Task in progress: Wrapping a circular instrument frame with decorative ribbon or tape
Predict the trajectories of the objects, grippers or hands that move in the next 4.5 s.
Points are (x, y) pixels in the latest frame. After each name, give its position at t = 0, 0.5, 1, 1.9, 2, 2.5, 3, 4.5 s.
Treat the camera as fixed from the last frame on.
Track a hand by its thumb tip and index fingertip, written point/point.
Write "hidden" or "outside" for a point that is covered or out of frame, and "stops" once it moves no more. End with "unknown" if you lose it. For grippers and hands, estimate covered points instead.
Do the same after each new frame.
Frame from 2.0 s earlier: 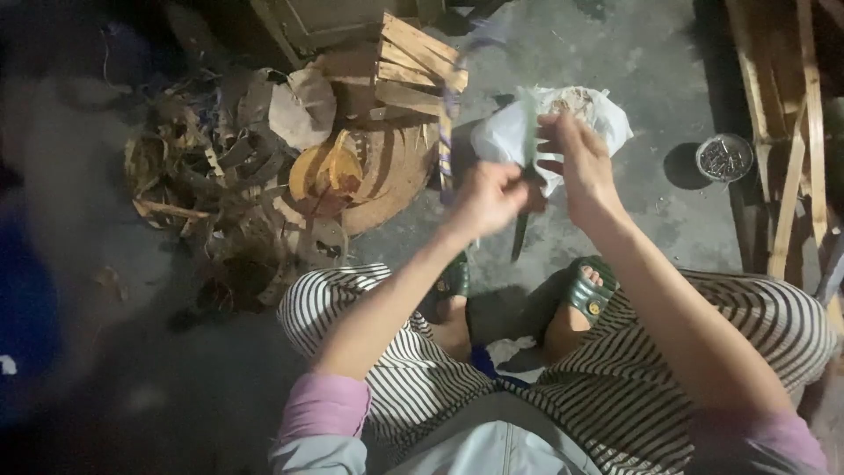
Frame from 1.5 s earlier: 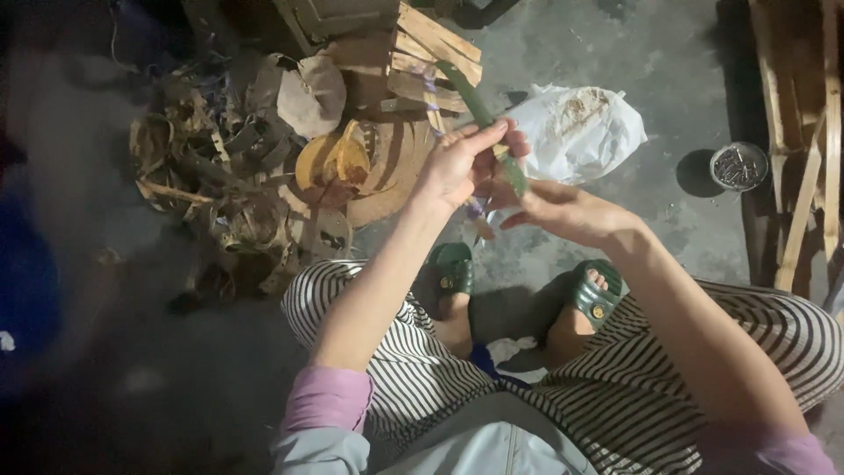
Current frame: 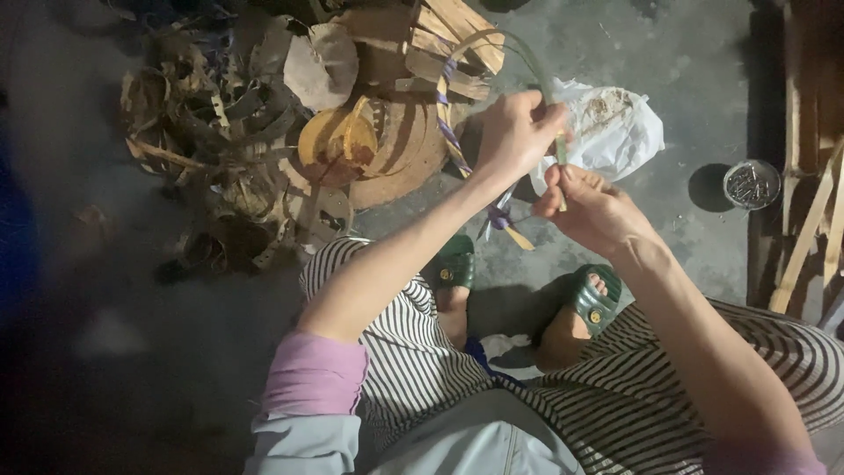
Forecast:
bamboo hoop partly wrapped in purple ribbon: (443, 112) (493, 77) (448, 95) (419, 130) (425, 137) (466, 148) (469, 154) (467, 248)
left hand: (575, 110)/(556, 135) (550, 230)/(555, 195) (553, 205)/(528, 195) (580, 232)/(547, 236) (589, 234)/(560, 237) (634, 254)/(595, 258) (638, 260)/(600, 257) (476, 125)/(496, 92)
right hand: (569, 167)/(551, 181) (642, 151)/(624, 155) (618, 141)/(602, 146) (638, 174)/(617, 177) (642, 181)/(631, 176) (681, 214)/(684, 203) (676, 217)/(679, 217) (639, 235)/(644, 239)

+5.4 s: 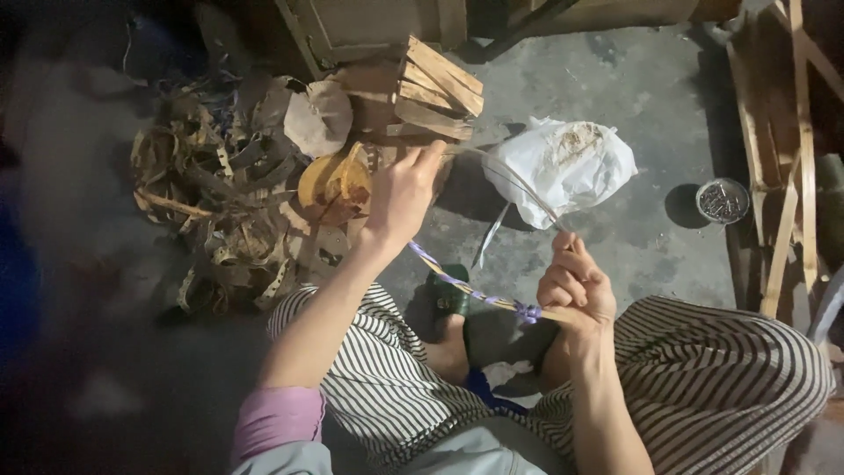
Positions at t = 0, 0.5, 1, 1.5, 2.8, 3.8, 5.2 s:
bamboo hoop partly wrapped in purple ribbon: (448, 278) (453, 282) (459, 329) (515, 349) (546, 307) (555, 350) (539, 355)
left hand: (439, 161)/(445, 144) (439, 166)/(440, 157) (509, 239)/(499, 251) (538, 276)/(528, 286) (484, 198)/(488, 218) (484, 243)/(483, 259) (504, 211)/(469, 233)
right hand: (579, 245)/(579, 235) (579, 250)/(581, 245) (539, 256)/(529, 266) (545, 262)/(576, 297) (553, 234)/(586, 140) (569, 241)/(528, 197) (556, 244)/(526, 198)

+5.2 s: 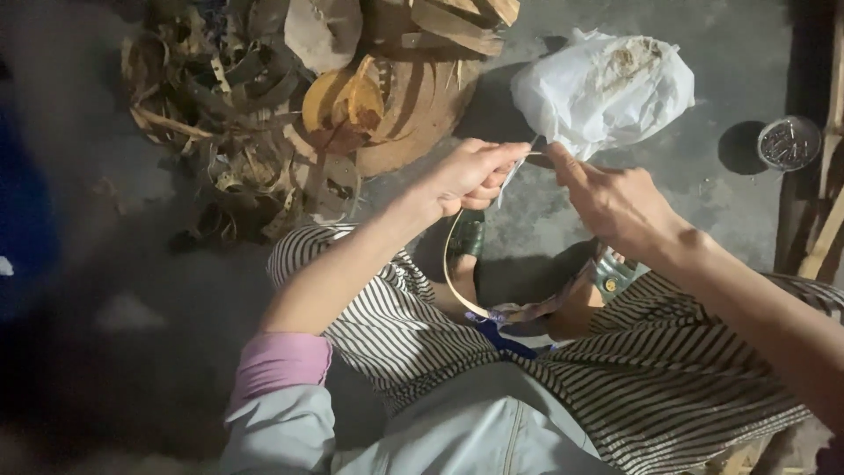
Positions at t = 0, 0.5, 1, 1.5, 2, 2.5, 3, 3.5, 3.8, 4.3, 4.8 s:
bamboo hoop partly wrapped in purple ribbon: (551, 303) (564, 296) (570, 301) (564, 286) (550, 271) (535, 271) (541, 275) (530, 253) (539, 218) (553, 187) (581, 165)
left hand: (529, 144)/(486, 169) (528, 149)/(483, 167) (526, 162)/(485, 178) (515, 173)/(474, 191) (516, 167)/(472, 192) (519, 174)/(488, 198) (519, 164)/(519, 185) (525, 168)/(539, 174) (530, 116)/(532, 114) (555, 70)/(567, 82) (493, 29)/(460, 64)
right hand: (585, 186)/(556, 130) (582, 183)/(552, 131) (581, 190)/(550, 145) (570, 194)/(540, 149) (552, 192)/(571, 122) (523, 178)/(521, 143) (550, 172)/(533, 145) (553, 177)/(536, 153) (555, 100)/(553, 93) (582, 75)/(566, 21) (630, 62)/(620, 21)

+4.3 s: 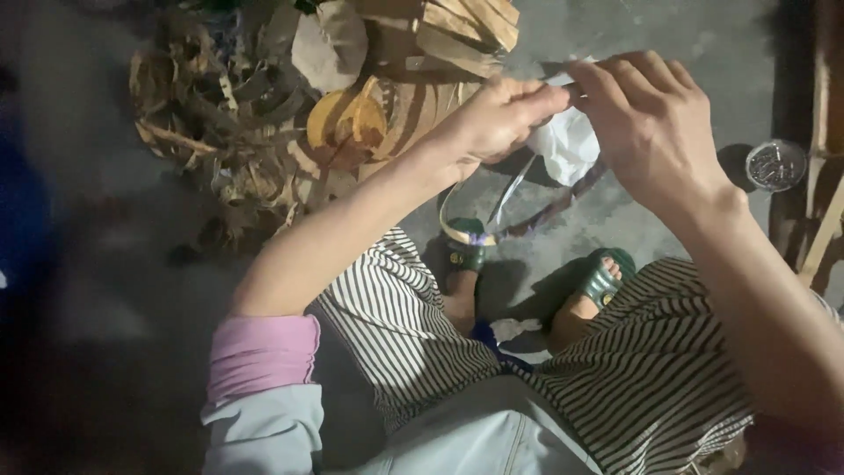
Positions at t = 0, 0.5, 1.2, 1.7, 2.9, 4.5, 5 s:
bamboo hoop partly wrapped in purple ribbon: (557, 208) (583, 188) (558, 54) (437, 175) (461, 47) hidden hidden
left hand: (560, 100)/(571, 112) (504, 61)/(472, 91) (367, 38)/(374, 82) (346, 181)/(353, 205) (558, 153)/(548, 168) (294, 123)/(298, 128) (88, 156)/(76, 150)
right hand: (586, 106)/(573, 58) (631, 97)/(620, 59) (592, 112)/(610, 68) (511, 238)/(496, 219) (553, 117)/(538, 148) unknown

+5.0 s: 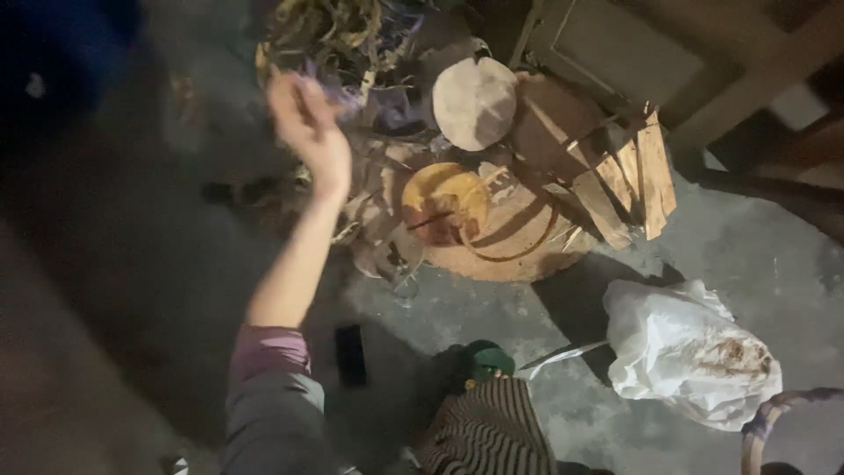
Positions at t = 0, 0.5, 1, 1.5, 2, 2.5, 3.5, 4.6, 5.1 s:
loose purple ribbon strip: (330, 90) (609, 264) (799, 471) outside outside outside (555, 311) outside outside
left hand: (313, 89)/(307, 76) (617, 261)/(618, 243) (809, 432)/(827, 429) (791, 427)/(797, 420) (656, 252)/(655, 258) (361, 128)/(358, 129) (514, 281)/(529, 260) (745, 435)/(753, 448) (758, 446)/(756, 451)

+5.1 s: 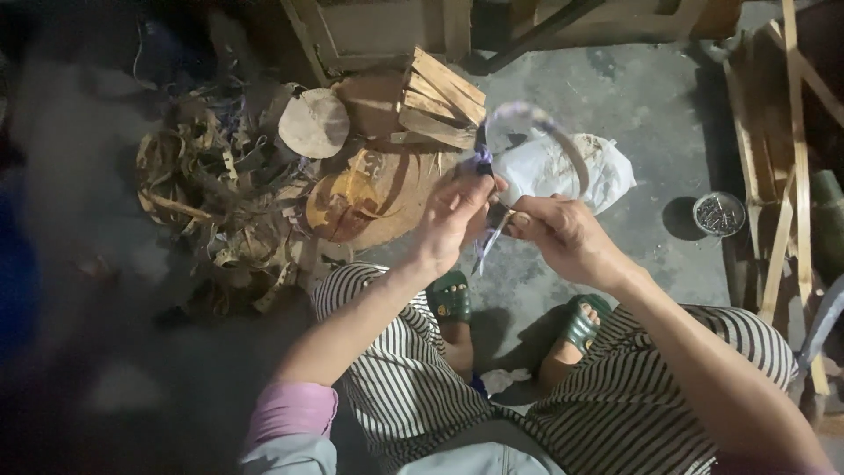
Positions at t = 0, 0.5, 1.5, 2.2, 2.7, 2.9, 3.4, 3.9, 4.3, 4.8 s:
bamboo hoop partly wrapped in purple ribbon: (525, 112) (523, 163) (522, 161) (531, 131) (557, 97) (561, 93) (539, 127) (540, 157) (534, 169) (527, 170)
loose purple ribbon strip: (483, 245) (494, 230) (495, 234) (505, 234) (508, 229) (509, 228) (496, 236) (503, 234) (506, 228) (535, 189)
left hand: (492, 177)/(505, 182) (495, 200)/(503, 176) (514, 191)/(513, 186) (505, 190)/(507, 184) (512, 200)/(518, 188) (510, 217)/(522, 185) (492, 196)/(490, 178) (506, 220)/(507, 181) (503, 214)/(505, 204) (517, 214)/(518, 206)
right hand: (516, 216)/(519, 238) (528, 190)/(531, 228) (529, 202)/(512, 217) (520, 200)/(510, 195) (529, 207)/(522, 197) (531, 210)/(525, 200) (518, 223)/(513, 219) (523, 213)/(518, 222) (525, 210)/(521, 218) (526, 206)/(523, 220)

